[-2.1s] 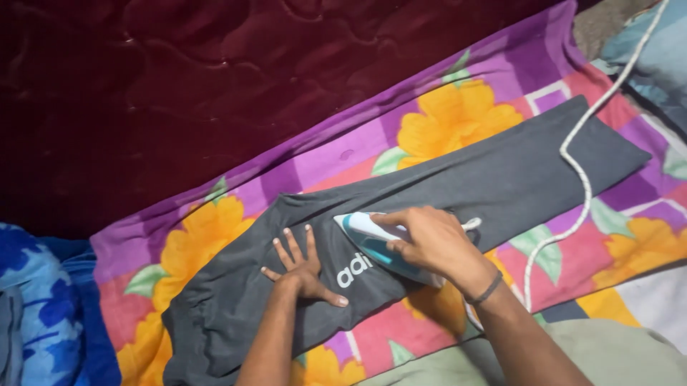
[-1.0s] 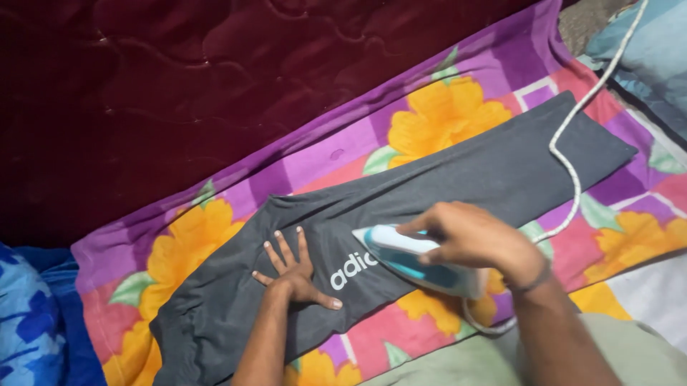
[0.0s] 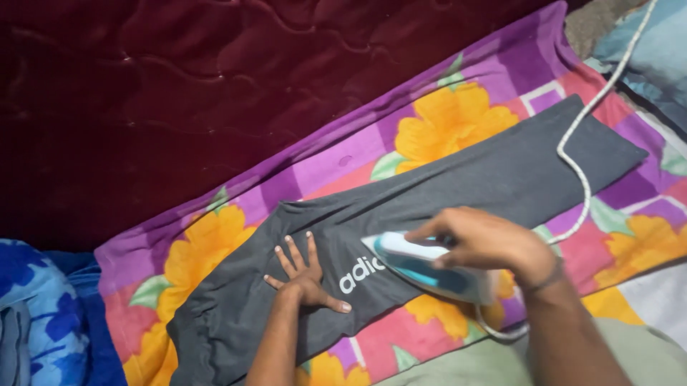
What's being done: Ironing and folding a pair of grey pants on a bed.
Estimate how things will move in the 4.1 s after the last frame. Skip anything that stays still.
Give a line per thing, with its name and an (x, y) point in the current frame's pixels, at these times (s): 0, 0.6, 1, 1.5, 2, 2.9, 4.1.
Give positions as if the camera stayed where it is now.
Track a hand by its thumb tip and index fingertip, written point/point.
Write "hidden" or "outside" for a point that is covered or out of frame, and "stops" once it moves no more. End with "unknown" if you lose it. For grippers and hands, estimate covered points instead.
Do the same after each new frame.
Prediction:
white and teal clothes iron: (429, 266) (422, 253) (399, 257) (453, 259) (434, 235) stops
left hand: (350, 311)/(304, 234) (348, 310)/(303, 234) (346, 314)/(304, 235) (403, 277)/(386, 214) (400, 276)/(380, 195) (409, 270)/(388, 183) (382, 226)/(382, 181)
right hand: (432, 266)/(403, 233) (424, 256)/(397, 225) (405, 257)/(386, 223) (447, 258)/(451, 213) (419, 241)/(424, 194) (426, 245)/(425, 201) (416, 244)/(412, 199)

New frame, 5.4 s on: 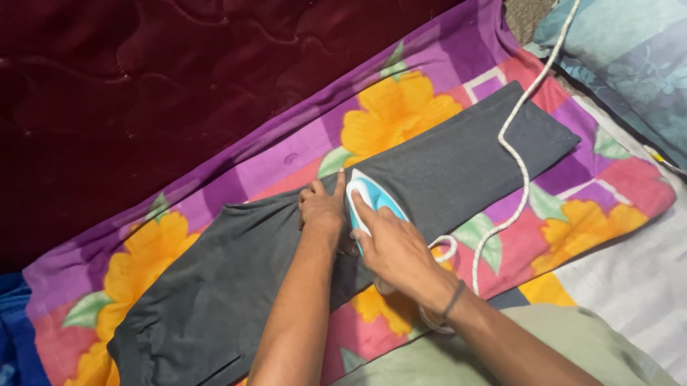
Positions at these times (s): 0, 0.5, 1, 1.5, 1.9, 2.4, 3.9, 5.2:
white and teal clothes iron: (380, 224) (382, 231) (384, 222) (381, 221) (384, 224) (383, 219) (382, 208) (385, 189)
left hand: (342, 232)/(342, 168) (341, 228)/(342, 166) (340, 220)/(339, 164) (337, 231)/(336, 166) (335, 218)/(337, 165) (336, 221)/(338, 165) (334, 219)/(338, 166) (340, 250)/(331, 158)
right hand: (360, 233)/(357, 190) (365, 236)/(362, 189) (369, 225)/(366, 181) (364, 225)/(361, 184) (361, 230)/(358, 187) (365, 224)/(360, 185) (357, 222)/(356, 179) (372, 189)/(379, 150)

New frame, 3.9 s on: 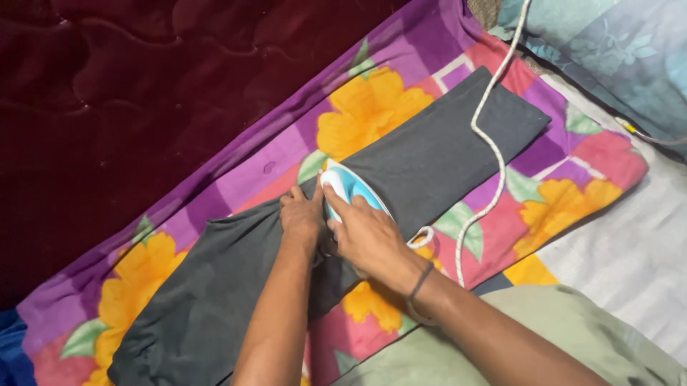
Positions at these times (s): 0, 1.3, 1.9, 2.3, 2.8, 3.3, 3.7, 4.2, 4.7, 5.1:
white and teal clothes iron: (356, 210) (358, 191) (372, 191) (376, 180) (379, 182) (391, 192) (389, 181) (393, 192) (388, 198) (386, 202)
left hand: (321, 225)/(319, 172) (327, 255)/(309, 165) (352, 226)/(333, 165) (356, 226)/(333, 166) (362, 243)/(333, 165) (366, 241)/(335, 163) (368, 241)/(337, 162) (370, 241)/(338, 161) stops
right hand: (333, 226)/(328, 184) (345, 192)/(347, 154) (355, 189)/(357, 152) (355, 182)/(358, 145) (364, 187)/(366, 145) (379, 193)/(377, 152) (376, 185)/(376, 145) (381, 188)/(378, 152) (377, 194)/(379, 154) (373, 200)/(375, 158)

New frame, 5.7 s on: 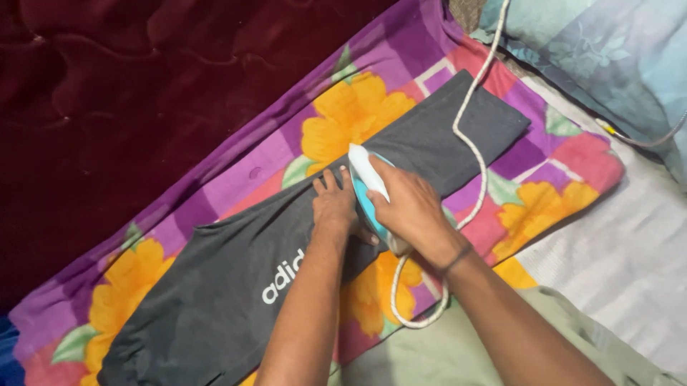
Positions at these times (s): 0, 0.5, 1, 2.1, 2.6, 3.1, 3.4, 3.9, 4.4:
white and teal clothes iron: (378, 198) (378, 192) (383, 186) (400, 195) (400, 192) (402, 186) (392, 170) stops
left hand: (372, 248)/(341, 166) (371, 248)/(341, 166) (372, 249)/(340, 168) (367, 248)/(334, 166) (364, 247)/(332, 166) stops
right hand: (372, 195)/(375, 157) (373, 192)/(375, 153) (376, 189)/(377, 149) (394, 191)/(396, 150) (393, 185)/(396, 147) (396, 180)/(396, 144) (391, 162)/(393, 131) (389, 160)/(392, 128) (391, 156)/(396, 123)

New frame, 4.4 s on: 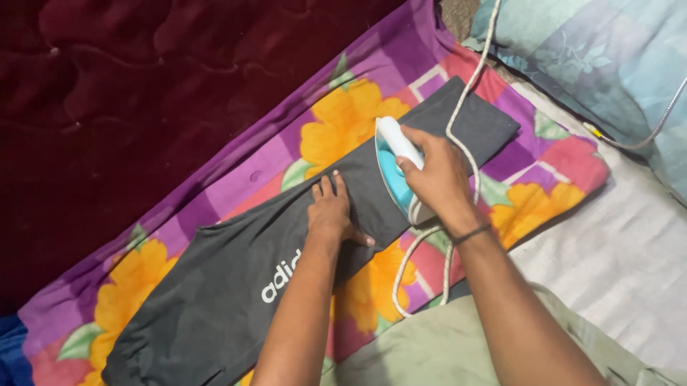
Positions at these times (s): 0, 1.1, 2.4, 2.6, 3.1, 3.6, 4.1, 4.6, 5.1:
white and teal clothes iron: (403, 170) (388, 192) (408, 183) (414, 200) (413, 198) (415, 193) (412, 184) (416, 180) (415, 177)
right hand: (398, 161)/(403, 129) (386, 188)/(387, 153) (404, 179)/(401, 144) (407, 196)/(403, 160) (404, 193)/(402, 157) (408, 185)/(408, 152) (406, 178)/(406, 145) (411, 173)/(412, 141) (409, 170)/(411, 138)

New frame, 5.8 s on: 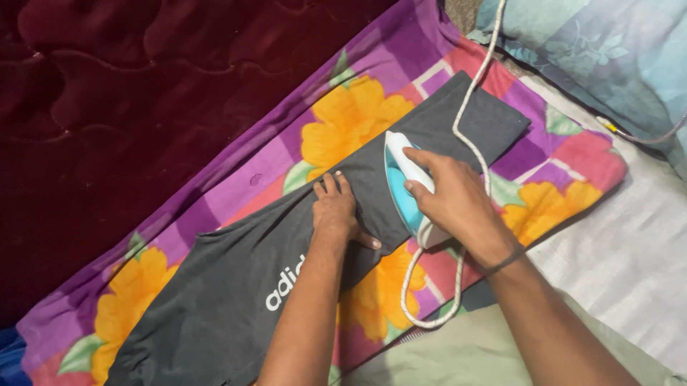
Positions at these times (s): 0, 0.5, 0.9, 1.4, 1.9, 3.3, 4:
white and teal clothes iron: (414, 189) (410, 188) (411, 187) (408, 188) (391, 221) (357, 243) (344, 265)
left hand: (373, 251)/(333, 173) (372, 250)/(332, 172) (371, 251)/(330, 172) (365, 248)/(334, 173) (352, 263)/(327, 203) (342, 252)/(309, 213) (287, 241)/(256, 215)
right hand: (407, 184)/(406, 149) (404, 183)/(402, 150) (404, 183)/(402, 147) (404, 180)/(401, 145) (382, 208)/(377, 174) (356, 249)/(342, 215) (341, 275)/(318, 250)

